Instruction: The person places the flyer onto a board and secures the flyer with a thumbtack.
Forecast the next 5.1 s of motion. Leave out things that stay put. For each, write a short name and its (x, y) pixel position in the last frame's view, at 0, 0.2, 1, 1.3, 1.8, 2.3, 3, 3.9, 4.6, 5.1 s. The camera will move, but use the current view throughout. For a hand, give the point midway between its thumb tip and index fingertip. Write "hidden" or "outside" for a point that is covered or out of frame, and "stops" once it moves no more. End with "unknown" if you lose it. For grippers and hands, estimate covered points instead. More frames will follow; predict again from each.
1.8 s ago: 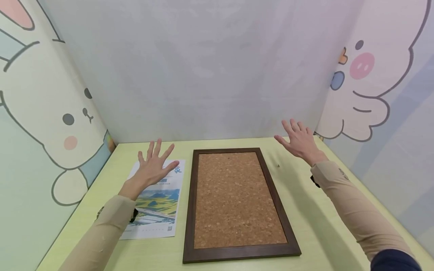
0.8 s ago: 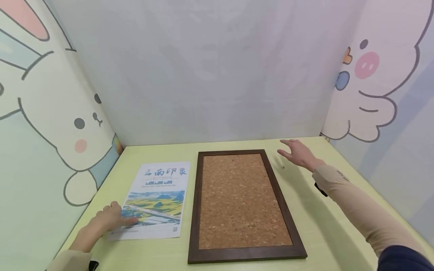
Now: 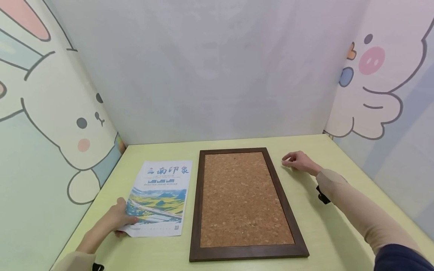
printed landscape flyer: (159, 196) (160, 193) (172, 172) (185, 170) (207, 174) (224, 184) (237, 192) stops
small thumbtack: (283, 165) (283, 165) (283, 167) (284, 167) (284, 167) (285, 167) (285, 167) (276, 156) (251, 151) (242, 152)
left hand: (127, 217) (128, 211) (143, 190) (157, 189) (181, 191) (199, 198) (214, 206) (214, 209) (220, 216) (220, 216)
right hand: (285, 163) (285, 165) (285, 167) (286, 167) (286, 167) (287, 167) (287, 167) (278, 155) (253, 149) (243, 151)

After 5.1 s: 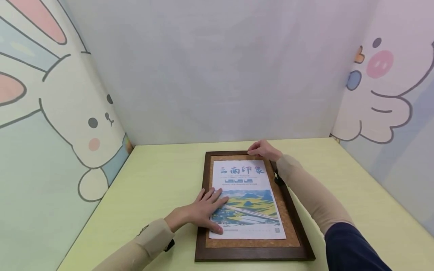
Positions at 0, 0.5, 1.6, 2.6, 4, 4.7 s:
small thumbtack: (248, 154) (242, 158) stops
right hand: (249, 153) (243, 157) (242, 162) stops

